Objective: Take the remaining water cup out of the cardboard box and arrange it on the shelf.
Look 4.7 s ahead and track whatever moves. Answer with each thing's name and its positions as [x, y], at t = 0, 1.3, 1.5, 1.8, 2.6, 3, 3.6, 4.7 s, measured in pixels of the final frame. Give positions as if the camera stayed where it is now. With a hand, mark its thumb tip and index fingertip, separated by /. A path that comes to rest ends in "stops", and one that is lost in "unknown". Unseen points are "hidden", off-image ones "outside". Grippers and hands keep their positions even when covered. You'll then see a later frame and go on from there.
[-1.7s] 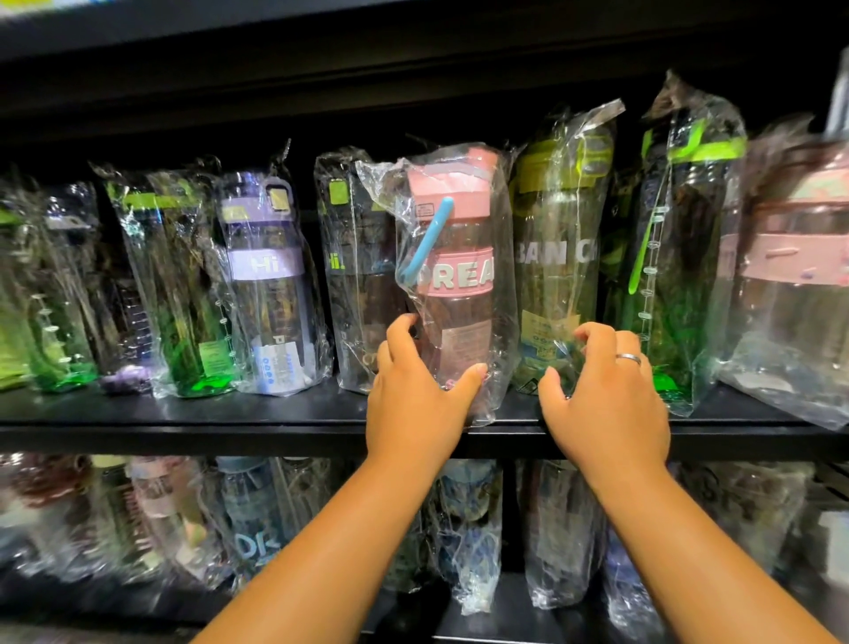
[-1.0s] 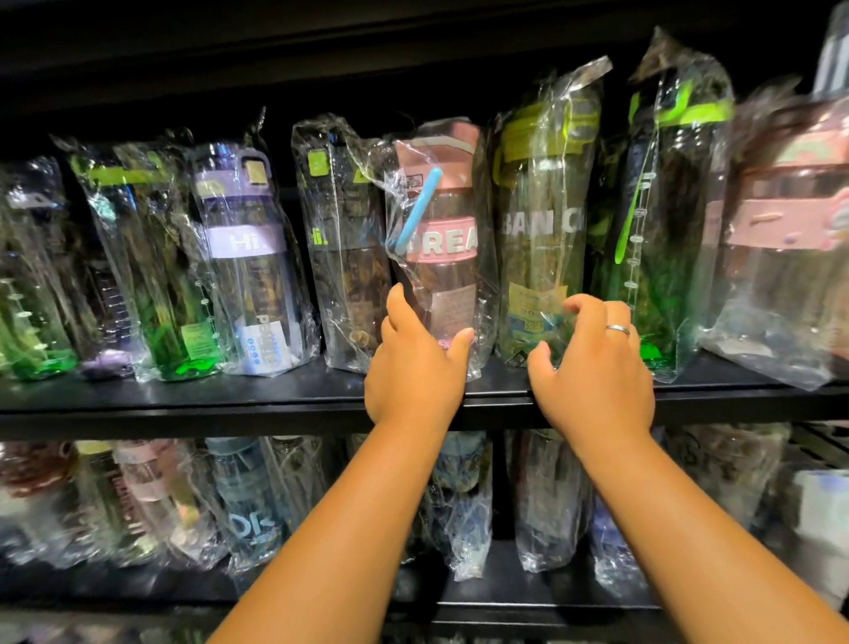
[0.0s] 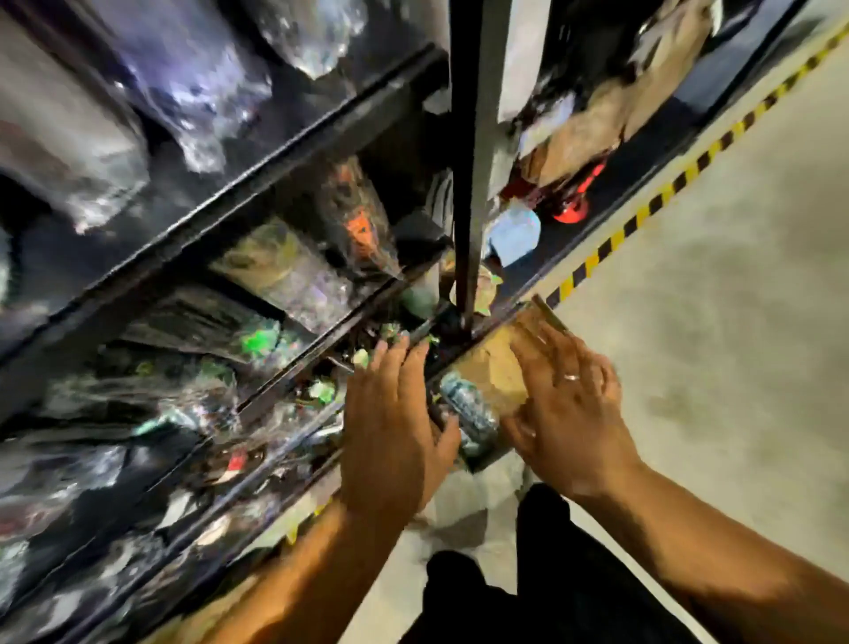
blue bear water bottle: [467, 406] [466, 399] [477, 398] [466, 414] [422, 437] [433, 438] [434, 458] hidden
green and black sports bottle: hidden [460, 426] [460, 426] [461, 429] [464, 435] [472, 436] [493, 425] hidden
left hand: [450, 422]/[419, 347] [466, 410]/[447, 395] [463, 403]/[447, 397] [466, 397]/[454, 402] [437, 433]/[413, 425] [441, 431]/[420, 423] [435, 434]/[401, 425] unknown
right hand: [501, 412]/[518, 352] [468, 416]/[479, 395] [474, 409]/[481, 397] [469, 426]/[467, 409] [447, 439]/[460, 425] [454, 437]/[456, 444] [491, 450]/[487, 412] unknown

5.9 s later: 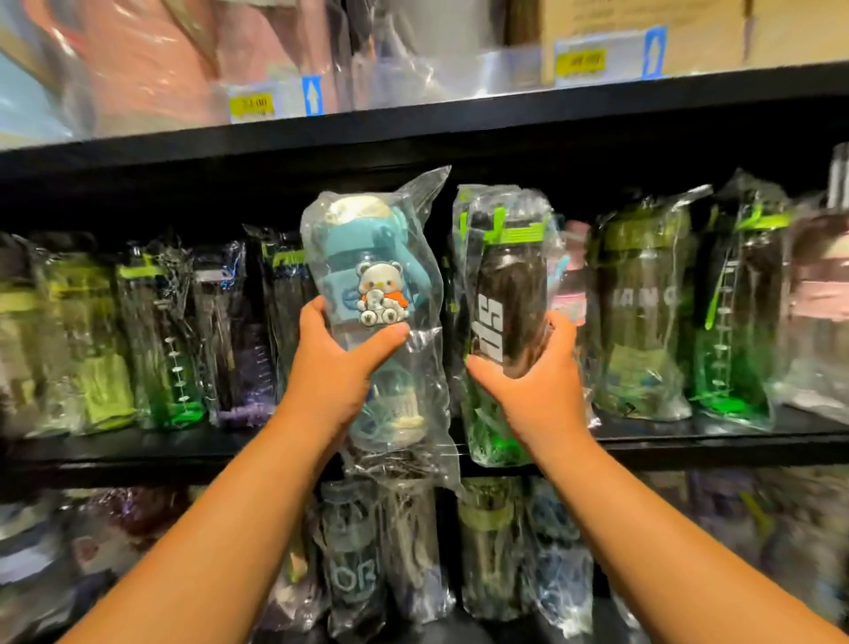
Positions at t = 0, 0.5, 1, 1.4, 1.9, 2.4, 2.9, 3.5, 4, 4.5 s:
blue bear water bottle: [378, 323] [366, 325] [339, 329] [348, 330] [348, 321] [352, 314] [370, 342] [383, 339] stops
green and black sports bottle: [507, 329] [490, 325] [475, 321] [469, 319] stops
left hand: [402, 329]/[351, 296] [393, 331]/[347, 297] [369, 341]/[332, 302] [375, 343]/[343, 306] [377, 332]/[341, 294] [390, 331]/[328, 285] [409, 374]/[355, 326] [414, 389]/[369, 352] [410, 378]/[364, 347] [411, 370]/[360, 345]
right hand: [465, 358]/[533, 312] [461, 350]/[533, 316] [462, 370]/[525, 317] [462, 402]/[498, 394] [455, 389]/[490, 399] [460, 394]/[490, 402] [460, 397]/[488, 405] [459, 398]/[487, 405] [469, 397]/[483, 410] [473, 399]/[483, 410]

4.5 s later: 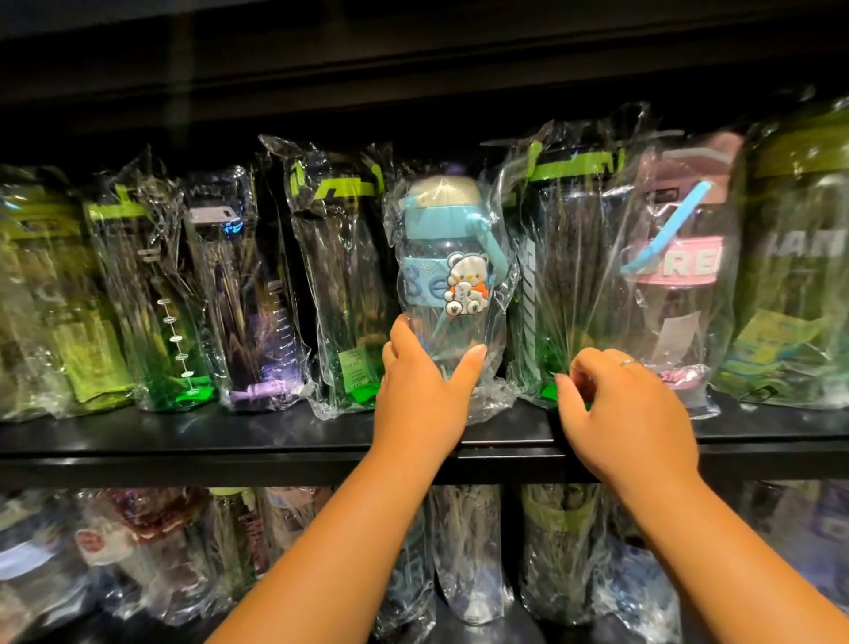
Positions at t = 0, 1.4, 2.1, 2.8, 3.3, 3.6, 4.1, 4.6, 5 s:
blue bear water bottle: [448, 292] [466, 297] stops
green and black sports bottle: [570, 272] [534, 298] stops
MAKE IT bottle with pink latch: outside outside outside [1, 316] outside outside outside stops
left hand: [480, 342]/[407, 309] [177, 528]/[114, 452] outside [38, 366]/outside [11, 368]/outside [4, 371]/outside outside [95, 349]/[20, 314] [101, 349]/[25, 314]
right hand: [561, 379]/[580, 396] [297, 517]/[304, 445] outside/[29, 366] outside/[13, 376] [14, 410]/[64, 367] [31, 406]/[72, 366] [41, 384]/[59, 361] [92, 384]/[93, 360] [84, 383]/[94, 363]

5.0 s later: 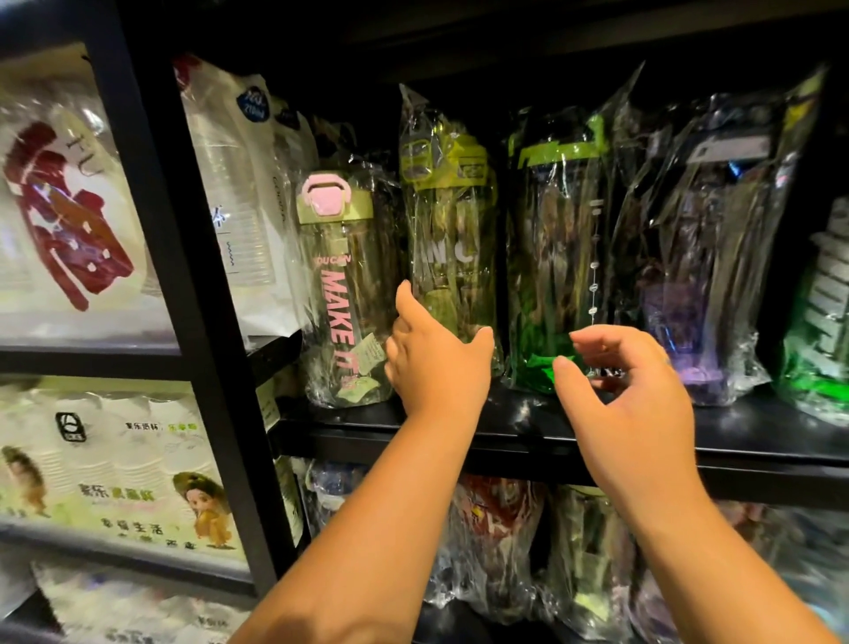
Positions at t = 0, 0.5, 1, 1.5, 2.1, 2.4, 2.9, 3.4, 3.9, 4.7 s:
olive green lettered bottle: [454, 252] [447, 254] [439, 256] [442, 269] stops
green and black bottle with scale: [560, 255] [560, 255] [560, 255] [560, 255] [556, 245] [551, 250] [564, 250] [553, 259] [550, 288] [550, 288]
dark purple bottle with white latch: [710, 259] [710, 259] [710, 259] [704, 254] [738, 260] [750, 265] [739, 260] [720, 263] [710, 274] [710, 274]
green and black sports bottle: [823, 299] [823, 299] [823, 299] [823, 299] [823, 299] [823, 299] [823, 299] [823, 299] [823, 299] outside
left hand: [487, 321]/[401, 279] [483, 335]/[393, 272] [483, 343]/[383, 277] [617, 375]/[552, 290] [617, 332]/[515, 269] [617, 314]/[505, 274] [624, 333]/[520, 271] [627, 357]/[521, 283] outside outside/[808, 275]
right hand: [560, 360]/[568, 337] [562, 359]/[568, 341] [639, 355]/[668, 321] [637, 324]/[763, 260] [664, 345]/[789, 256] [675, 357]/[805, 263] [676, 359]/[796, 265] [678, 359]/[806, 267] outside outside

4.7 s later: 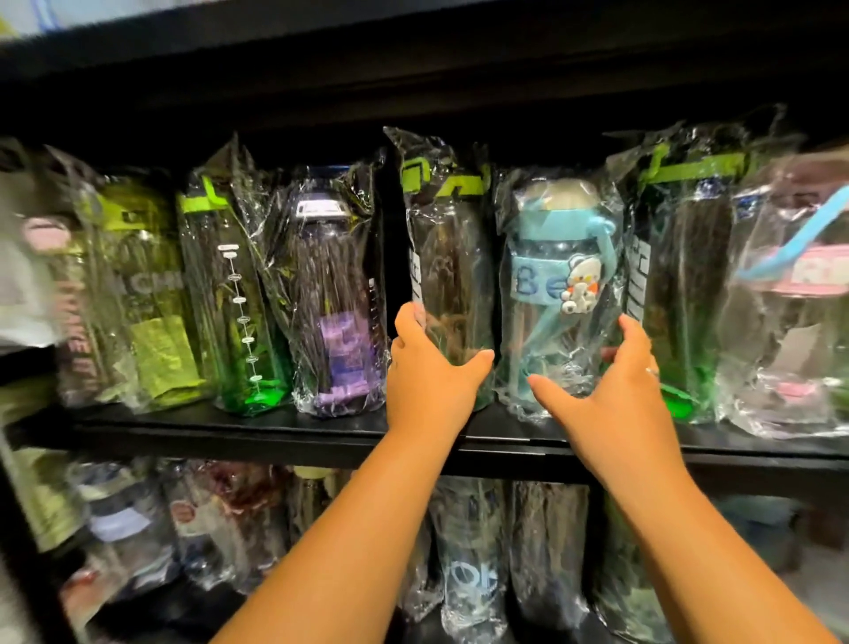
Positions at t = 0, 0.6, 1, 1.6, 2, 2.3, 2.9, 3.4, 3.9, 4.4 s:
blue bear water bottle: [560, 295] [550, 295] [546, 296] [517, 305] stops
green and black sports bottle: [683, 279] [683, 279] [683, 279] [683, 279] [670, 273] [663, 276] [668, 279] [672, 276] [673, 286] [673, 286]
pink bottle with blue strap: [796, 292] [796, 292] [796, 292] [796, 292] [788, 284] [788, 283] [780, 282] [805, 288] [793, 290] [793, 290]
green and black sports bottle: [448, 279] [435, 281] [433, 282] [434, 293] [434, 293] [434, 293] [434, 293] [434, 293] hidden hidden
left hand: [491, 347]/[414, 300] [474, 357]/[396, 303] [476, 360]/[391, 297] [752, 394]/[674, 314] [722, 355]/[603, 290] [718, 354]/[611, 298] [717, 364]/[612, 299] [725, 364]/[619, 294] outside outside/[841, 293]
right hand: [530, 381]/[622, 313] [507, 366]/[604, 311] [494, 370]/[601, 317] [757, 381]/outside [737, 381]/[825, 317] [743, 380]/[841, 304] [740, 372]/[841, 302] [756, 387]/outside outside outside

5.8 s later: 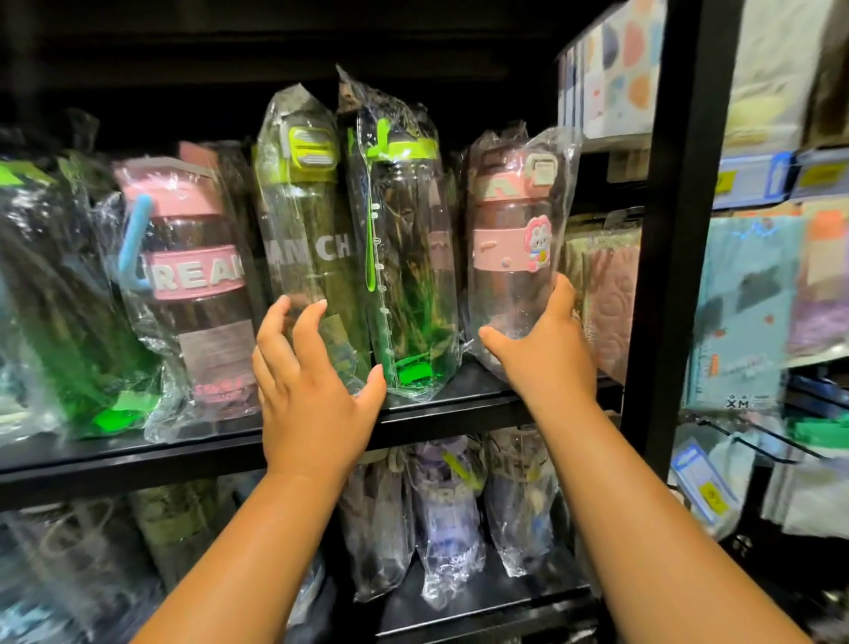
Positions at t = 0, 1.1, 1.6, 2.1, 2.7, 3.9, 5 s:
pink bottle with cartoon band: [517, 252] [519, 333] [519, 333] [519, 333] [519, 333] [519, 333] hidden
lavender bottle with green strap: [448, 511] [447, 492] [446, 492] [453, 479] [455, 493] [450, 506] [450, 506]
beige bottle with black lettering: [520, 494] [526, 473] [534, 472] [535, 470] [539, 471] [509, 494] [509, 494]
blue-lidded clear bottle: [267, 532] [267, 532] [267, 532] [267, 532] [267, 532] [272, 521] [286, 520]
clear bottle with cream lid: [375, 520] [375, 520] [375, 520] [375, 520] [375, 520] [368, 495] [369, 512]
left hand: [376, 370]/[318, 310] [476, 566]/[414, 527] [482, 569]/[413, 536] [484, 535]/[441, 549] [491, 562]/[427, 537] [318, 605]/[261, 564] [318, 588]/[264, 569]
right hand: [485, 326]/[558, 273] [494, 528]/[553, 490] [501, 532]/[559, 498] [501, 536]/[552, 499] [499, 542]/[552, 500] [349, 553]/[394, 549] [343, 596]/[419, 534]

